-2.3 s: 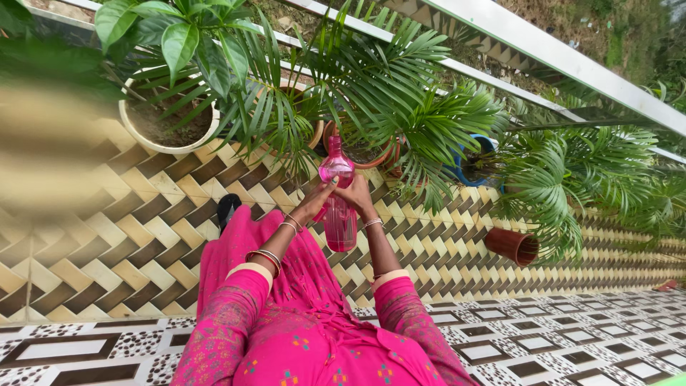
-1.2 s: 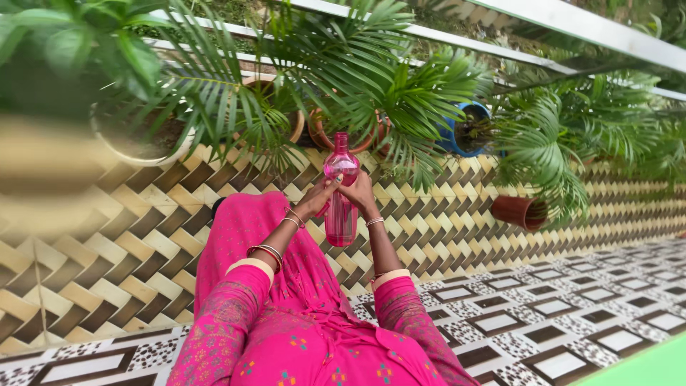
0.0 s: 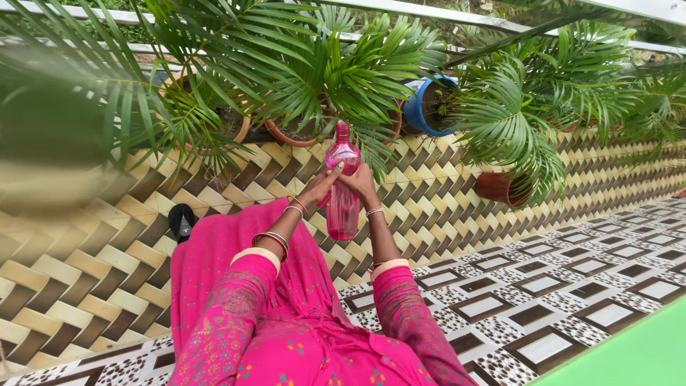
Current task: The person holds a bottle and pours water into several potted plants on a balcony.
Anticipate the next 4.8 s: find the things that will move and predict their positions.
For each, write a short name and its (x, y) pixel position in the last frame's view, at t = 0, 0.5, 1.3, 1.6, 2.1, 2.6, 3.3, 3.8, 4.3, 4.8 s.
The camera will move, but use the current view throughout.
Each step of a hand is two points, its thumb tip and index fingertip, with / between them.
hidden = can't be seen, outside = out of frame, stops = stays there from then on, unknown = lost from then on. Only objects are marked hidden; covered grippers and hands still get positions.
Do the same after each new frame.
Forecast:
pink translucent plastic bottle: (343, 184) (373, 218) (436, 282) (482, 260) (525, 241) (546, 226) (582, 222) (575, 220) (573, 218) (571, 216)
pink bottle cap: hidden hidden (485, 245) (553, 252) (586, 226) (615, 216) (644, 209) (640, 206) (654, 205) (685, 216)
left hand: (338, 169)/(339, 177) (379, 215)/(371, 196) (516, 214)/(513, 235) (590, 234)/(570, 250) (613, 235)/(589, 233) (603, 229)/(634, 208) (633, 224)/(662, 194) (643, 215)/(656, 199) (677, 205)/(655, 198) outside/(685, 212)
right hand: (334, 172)/(340, 169) (367, 210)/(378, 200) (428, 275)/(453, 266) (466, 252)/(496, 242) (511, 235)/(536, 225) (537, 221)/(553, 207) (575, 225)/(582, 204) (570, 228)/(574, 201) (564, 230)/(572, 198) (556, 231)/(575, 185)

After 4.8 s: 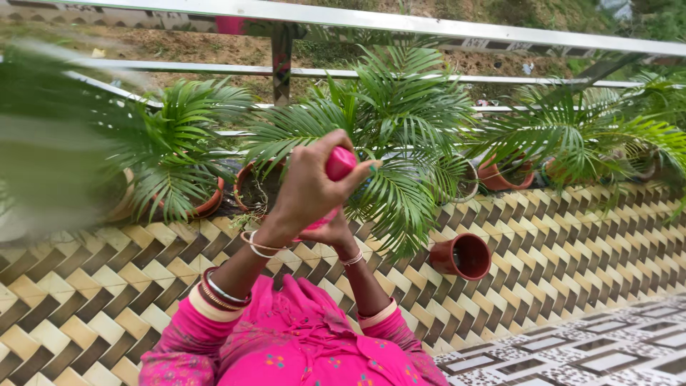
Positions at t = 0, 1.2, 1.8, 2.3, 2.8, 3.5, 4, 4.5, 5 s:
pink translucent plastic bottle: (319, 218) (302, 186) (305, 197) (307, 204) (338, 208) (382, 200) (392, 192) stops
pink bottle cap: (340, 164) (281, 188) hidden hidden hidden hidden hidden hidden hidden
left hand: (374, 164)/(348, 161) (276, 177)/(280, 175) (306, 193)/(303, 184) (315, 201)/(313, 194) (350, 203)/(341, 198) (388, 192)/(377, 192) (400, 180)/(386, 187) (401, 173)/(391, 180) (401, 175)/(392, 182)
right hand: (295, 237)/(311, 179) (286, 191)/(305, 165) (289, 195)/(306, 178) (299, 202)/(314, 188) (331, 204)/(347, 195) (374, 195)/(385, 184) (385, 186)/(393, 177) (388, 184)/(395, 176) (391, 185)/(396, 179)

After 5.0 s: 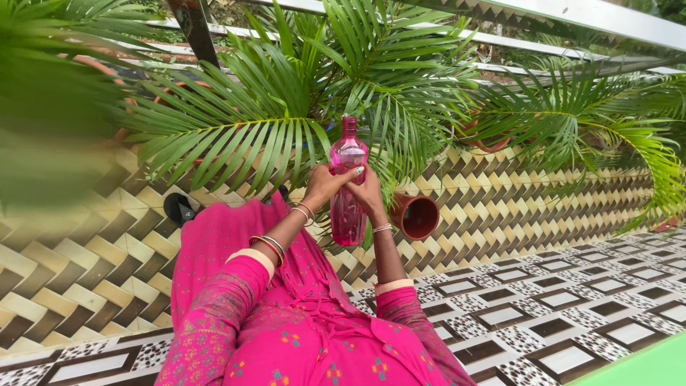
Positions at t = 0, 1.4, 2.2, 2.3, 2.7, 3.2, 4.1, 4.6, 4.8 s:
pink translucent plastic bottle: (348, 184) (341, 265) (443, 330) (453, 336) (489, 341) (531, 288) (574, 239) (651, 241) outside
pink bottle cap: hidden (329, 241) (441, 311) (452, 316) (492, 323) (531, 273) (609, 244) (648, 230) outside
left hand: (357, 173)/(345, 172) (350, 287)/(347, 249) (452, 350)/(453, 320) (461, 355)/(461, 327) (500, 361)/(506, 333) (547, 303)/(542, 281) (587, 246)/(573, 229) (667, 252)/(660, 232) outside
right hand: (343, 179)/(351, 167) (327, 265)/(346, 253) (427, 330)/(445, 319) (436, 334)/(449, 325) (473, 336)/(483, 328) (514, 296)/(533, 276) (564, 256)/(575, 228) (638, 253)/(646, 232) (676, 257)/(685, 238)

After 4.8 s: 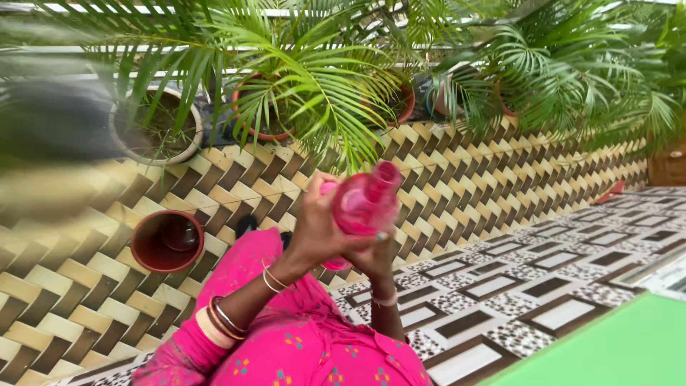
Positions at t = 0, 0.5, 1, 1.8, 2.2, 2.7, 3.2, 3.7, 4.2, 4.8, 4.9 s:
pink translucent plastic bottle: (360, 212) (434, 132) (367, 106) (365, 109) (360, 112) (357, 112) (354, 112) (351, 115) (348, 118) (371, 120) (383, 123)
pink bottle cap: (328, 189) (399, 99) (339, 85) hidden hidden hidden hidden hidden hidden (342, 106) (357, 104)
left hand: (380, 239)/(358, 183) (449, 156)/(434, 98) (389, 104)/(365, 86) (376, 101)/(357, 101) (371, 104)/(355, 104) (367, 103)/(354, 105) (362, 101)/(349, 104) (358, 99)/(350, 104) (356, 100)/(348, 108) (385, 118)/(361, 108) (400, 120)/(375, 106)
right hand: (336, 239)/(356, 202) (400, 162)/(417, 139) (357, 124)/(368, 103) (360, 120)/(364, 84) (354, 117)/(356, 91) (350, 116)/(353, 86) (348, 117)/(351, 90) (346, 119)/(348, 96) (344, 123)/(347, 103) (362, 131)/(369, 109) (375, 135)/(383, 113)

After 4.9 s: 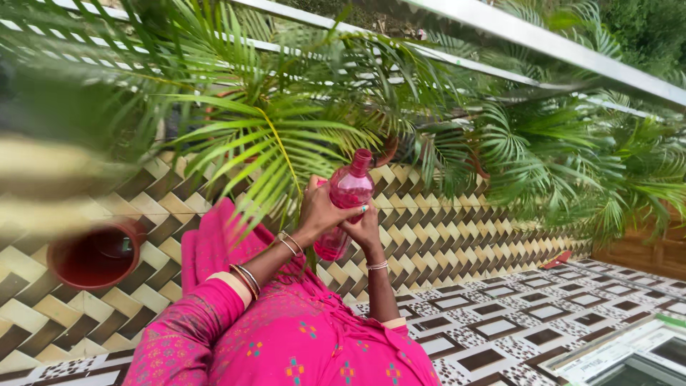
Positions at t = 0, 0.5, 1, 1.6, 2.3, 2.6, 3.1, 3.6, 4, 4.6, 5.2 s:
pink translucent plastic bottle: (345, 206) (410, 262) (432, 274) (445, 212) (443, 185) (445, 180) (440, 179) (444, 178) (460, 185) (537, 202) (570, 208)
pink bottle cap: (322, 183) (399, 241) (422, 251) hidden hidden hidden hidden hidden hidden hidden hidden
left hand: (361, 212)/(340, 186) (427, 276)/(414, 244) (448, 279)/(434, 260) (455, 211)/(439, 197) (455, 177)/(441, 173) (456, 173)/(442, 172) (450, 169)/(438, 170) (452, 170)/(440, 169) (472, 184)/(456, 173) (557, 205)/(536, 192) (585, 206)/(561, 200)
right hand: (334, 216)/(348, 193) (397, 271)/(408, 254) (423, 279)/(438, 262) (440, 215)/(452, 196) (442, 184)/(446, 168) (443, 180)/(447, 165) (439, 177)/(445, 163) (445, 176)/(448, 162) (457, 187)/(467, 171) (528, 205)/(537, 195) (569, 206)/(570, 198)

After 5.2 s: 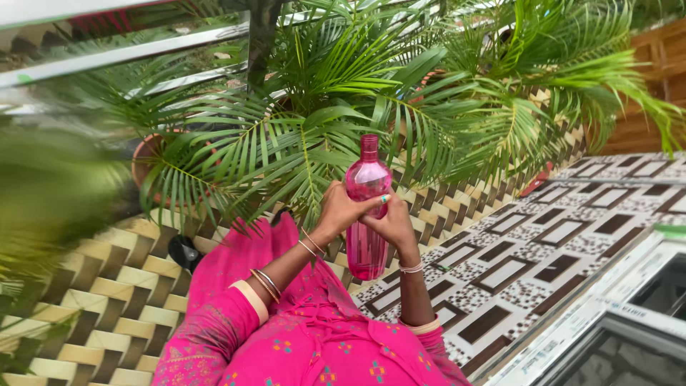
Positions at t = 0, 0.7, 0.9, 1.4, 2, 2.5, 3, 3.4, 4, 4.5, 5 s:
pink translucent plastic bottle: (368, 210) (371, 191) (370, 190) (370, 189) (369, 225) (403, 257) (480, 273) (516, 277) (534, 193) (510, 152) (497, 141)
pink bottle cap: hidden hidden hidden hidden (353, 199) (395, 230) (474, 252) (515, 257) hidden hidden hidden
left hand: (384, 202)/(363, 196) (380, 175)/(362, 186) (379, 173)/(364, 184) (382, 177)/(364, 184) (388, 235)/(370, 203) (423, 274)/(414, 240) (498, 287)/(486, 262) (540, 295)/(531, 262) (555, 197)/(537, 178) (523, 149)/(506, 139) (507, 136)/(487, 131)
right hand: (358, 213)/(368, 191) (363, 191)/(371, 176) (364, 191)/(372, 179) (364, 192)/(369, 175) (358, 235)/(368, 218) (387, 261)/(401, 244) (462, 282)/(473, 265) (495, 296)/(503, 271) (520, 208)/(528, 187) (505, 166)/(510, 142) (497, 154)/(499, 132)

